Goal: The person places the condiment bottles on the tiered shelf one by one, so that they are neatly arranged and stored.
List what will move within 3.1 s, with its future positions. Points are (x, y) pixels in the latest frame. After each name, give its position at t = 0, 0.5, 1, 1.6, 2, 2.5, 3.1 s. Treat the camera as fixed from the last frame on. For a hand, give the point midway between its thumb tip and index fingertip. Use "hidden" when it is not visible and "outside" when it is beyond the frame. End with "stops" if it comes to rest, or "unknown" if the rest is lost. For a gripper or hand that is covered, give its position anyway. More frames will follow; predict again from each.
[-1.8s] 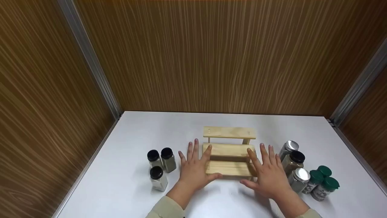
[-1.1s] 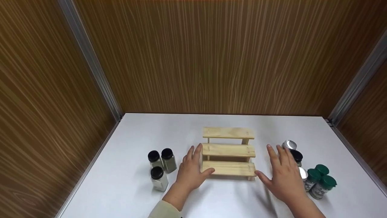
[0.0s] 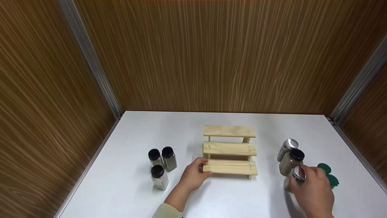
silver-lidded glass spice jar: (295, 178) (293, 180) (290, 180) (288, 179) (279, 170) (266, 158) (249, 145)
right hand: (300, 172) (297, 174) (293, 176) (291, 175) (281, 166) (270, 154) (252, 140)

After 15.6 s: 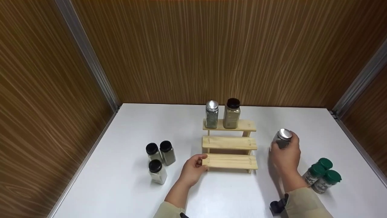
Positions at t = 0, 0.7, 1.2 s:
silver-lidded glass spice jar: (281, 139) (275, 124) (265, 116)
right hand: (286, 135) (279, 119) (271, 110)

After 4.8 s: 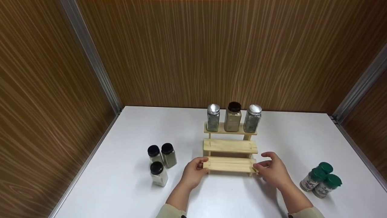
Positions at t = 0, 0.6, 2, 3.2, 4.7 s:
small green-capped spice bottle: (327, 185) (327, 185) (327, 185) (341, 170) (266, 143)
right hand: (261, 158) (280, 160) (333, 179) (348, 161) (271, 135)

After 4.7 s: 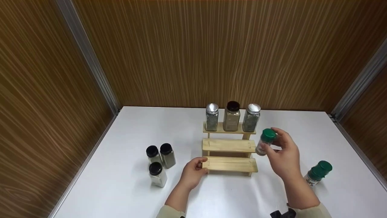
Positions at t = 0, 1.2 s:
small green-capped spice bottle: (265, 142) (217, 136)
right hand: (270, 134) (219, 129)

